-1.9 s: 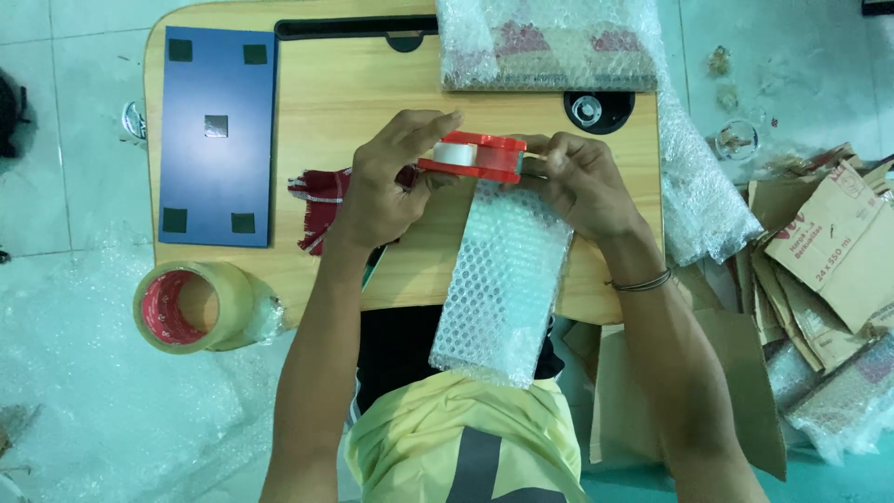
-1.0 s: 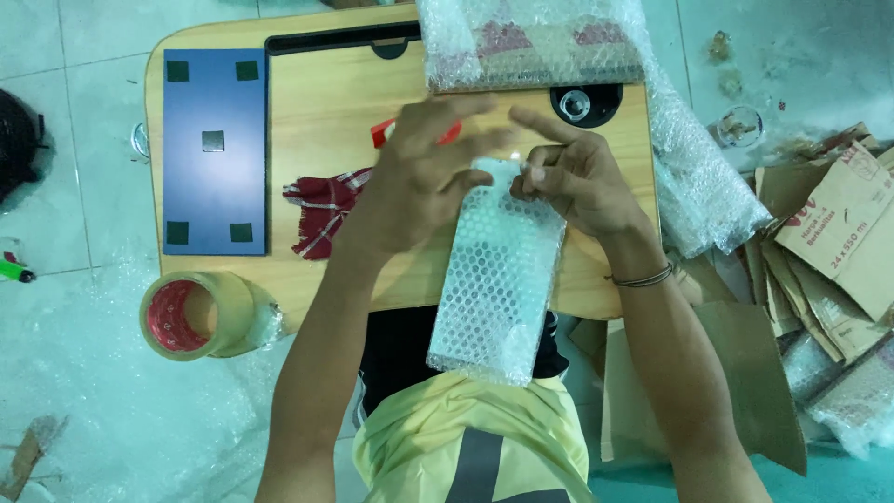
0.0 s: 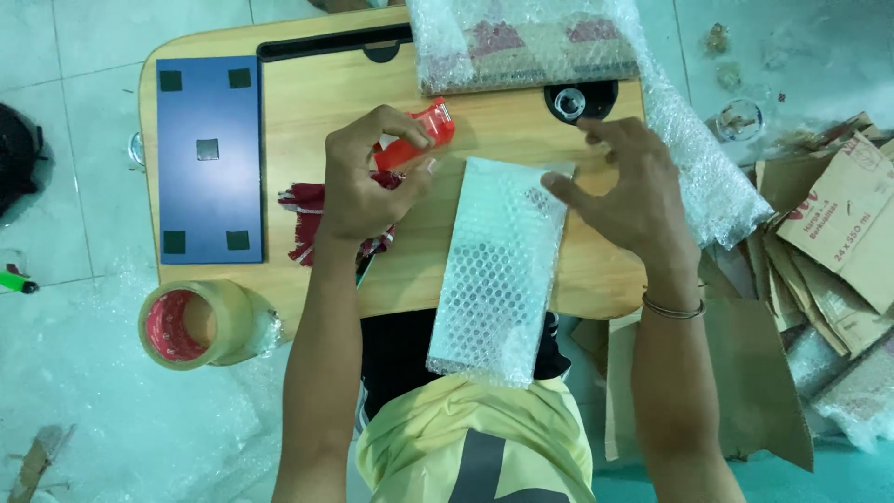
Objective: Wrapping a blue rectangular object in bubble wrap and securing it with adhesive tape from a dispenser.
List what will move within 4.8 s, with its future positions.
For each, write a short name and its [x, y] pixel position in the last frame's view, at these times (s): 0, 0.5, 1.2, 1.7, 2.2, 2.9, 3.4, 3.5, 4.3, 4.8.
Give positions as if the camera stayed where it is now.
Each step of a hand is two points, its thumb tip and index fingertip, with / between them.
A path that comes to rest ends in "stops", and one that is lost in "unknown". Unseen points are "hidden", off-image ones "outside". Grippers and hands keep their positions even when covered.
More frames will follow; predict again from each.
left hand: [434, 161]/[425, 152] [429, 160]/[421, 144] [421, 157]/[416, 145] [455, 140]/[454, 116] [539, 167]/[571, 129] [532, 193]/[556, 157] [529, 198]/[552, 198] [533, 196]/[546, 208] [536, 208]/[533, 222] [542, 250]/[533, 224]
right hand: [549, 183]/[579, 130] [562, 187]/[566, 173] [546, 186]/[544, 164] [550, 191]/[550, 168] [546, 200]/[550, 176] [535, 203]/[543, 149] [539, 198]/[535, 185] [541, 201]/[531, 180] [544, 202]/[532, 189] [548, 195]/[536, 186]

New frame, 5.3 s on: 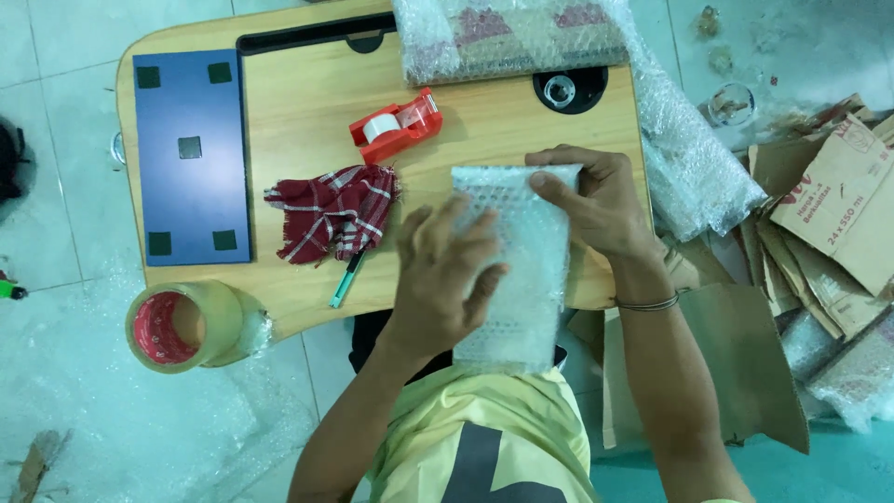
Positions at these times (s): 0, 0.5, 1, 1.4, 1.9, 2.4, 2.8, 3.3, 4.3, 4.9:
red tape dispenser: [397, 127] [397, 127] [397, 127] [397, 127] [397, 127] [397, 127] [397, 127] [399, 130] [417, 150] [416, 150]
bubble-wrapped pale blue rectangular panel: [511, 267] [519, 262] [542, 216] [541, 248] [522, 301] [482, 334] [494, 281] [494, 262] [493, 270] [493, 270]
left hand: [508, 269]/[501, 243] [473, 255]/[451, 225] [440, 356]/[421, 275] [448, 300]/[447, 313] [422, 318]/[427, 306] [453, 322]/[457, 320] [404, 192]/[412, 169] [402, 158]/[372, 117] [408, 181]/[392, 129] [397, 160]/[401, 134]
right hand: [530, 183]/[529, 166] [534, 182]/[543, 159] [657, 154]/[670, 120] [669, 227]/[690, 205] [693, 303]/[669, 247] [514, 299]/[509, 284] [532, 191]/[546, 217] [511, 165]/[537, 188] [427, 152]/[427, 107] [421, 162]/[435, 140]

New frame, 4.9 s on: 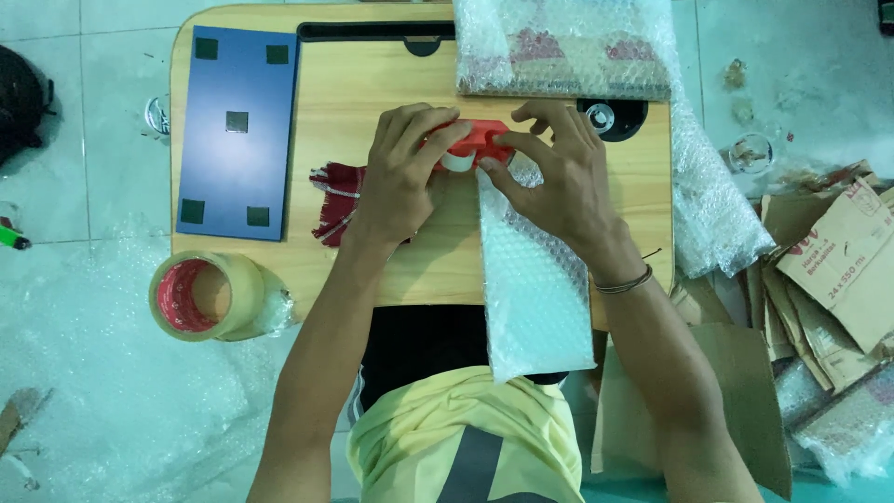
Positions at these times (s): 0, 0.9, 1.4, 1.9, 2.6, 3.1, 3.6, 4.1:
red tape dispenser: [472, 144] [479, 146] [490, 121] stops
left hand: [457, 150]/[471, 125] [466, 153]/[473, 127] [449, 132]/[480, 87] [446, 131]/[475, 88] [443, 128]/[483, 91] [438, 130]/[480, 97] [443, 143]/[475, 93] [446, 146]/[476, 93]
right hand: [482, 155]/[500, 136] [522, 161]/[525, 174] [533, 150]/[535, 155] [528, 150]/[532, 158] [532, 139]/[530, 156] [531, 144]/[525, 163] [532, 160]/[529, 160] [533, 149]/[525, 144]

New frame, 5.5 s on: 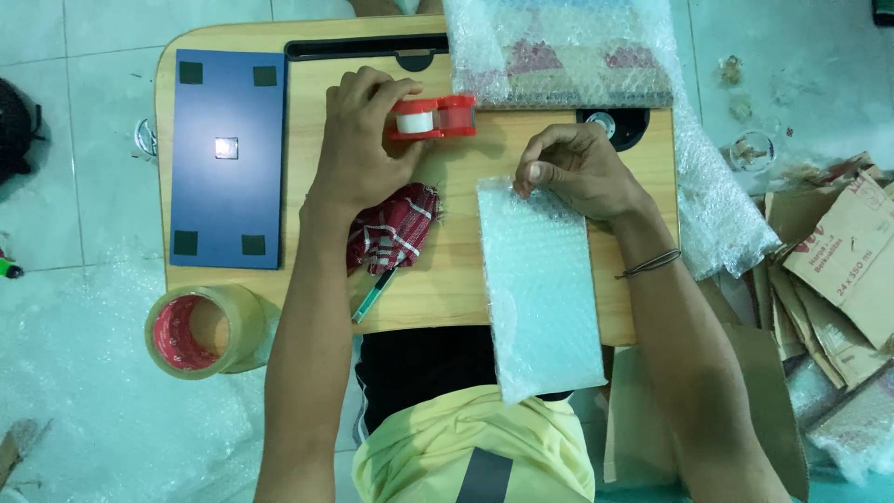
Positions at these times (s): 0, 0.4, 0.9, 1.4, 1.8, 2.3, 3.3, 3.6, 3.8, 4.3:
red tape dispenser: [432, 119] [421, 133] [431, 132] stops
bubble-wrapped pale blue rectangular panel: [541, 286] [541, 286] [541, 286] [541, 286] [541, 286] [545, 287] [532, 301] stops
left hand: [427, 140]/[418, 89] [422, 168]/[407, 84] [495, 173]/[525, 154] [453, 137]/[451, 136] [458, 142]/[459, 149] [457, 147]/[463, 158] [464, 192]/[466, 195] [469, 188]/[465, 190] [463, 196]/[462, 203] [482, 215]/[484, 215]
right hand: [528, 175]/[530, 168] [529, 177]/[520, 102] [550, 168]/[521, 94] [553, 140]/[561, 75] [502, 202]/[519, 161] [507, 196]/[527, 181] [498, 219]/[500, 198] [492, 226]/[495, 208] [494, 223]/[496, 205] [497, 208]/[497, 193]

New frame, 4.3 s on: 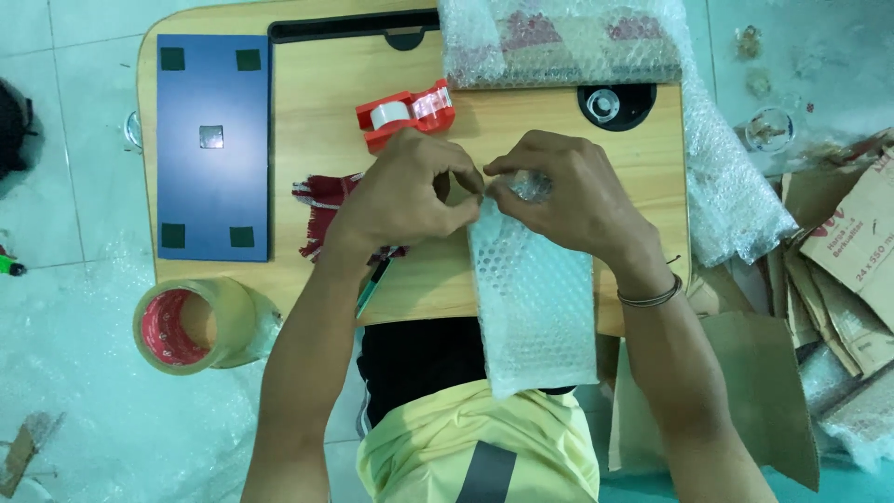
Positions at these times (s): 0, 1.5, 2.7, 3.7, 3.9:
bubble-wrapped pale blue rectangular panel: [535, 286] [543, 286] [555, 287] [560, 251] [558, 249]
left hand: [477, 198]/[479, 197] [493, 206]/[487, 209] [487, 212]/[478, 200] [427, 142]/[379, 57] [406, 148]/[392, 76]
right hand: [494, 190]/[494, 174] [509, 179]/[507, 176] [502, 194]/[505, 184] [510, 166]/[524, 128] [516, 135]/[535, 111]

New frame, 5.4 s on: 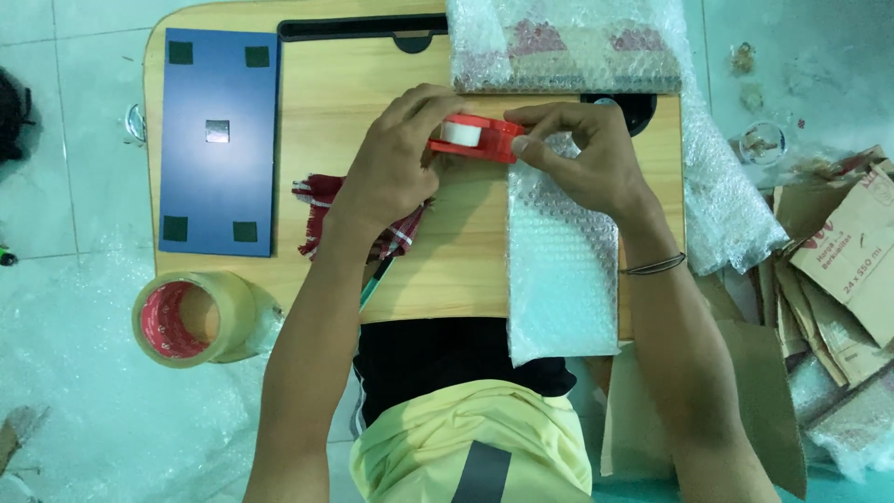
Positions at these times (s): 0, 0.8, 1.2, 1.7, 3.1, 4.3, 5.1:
red tape dispenser: [475, 138] [476, 128] [486, 132] [492, 134] [423, 117] [474, 125] [474, 125]
left hand: [429, 167]/[465, 103] [441, 148]/[466, 94] [451, 151]/[475, 100] [461, 155]/[483, 102] [405, 153]/[412, 84] [529, 141]/[545, 94] [532, 195]/[537, 147]
right hand: [518, 154]/[529, 152] [529, 143]/[543, 147] [539, 143]/[550, 150] [547, 145]/[556, 150] [548, 136]/[546, 117] [595, 154]/[631, 117] [605, 200]/[611, 213]

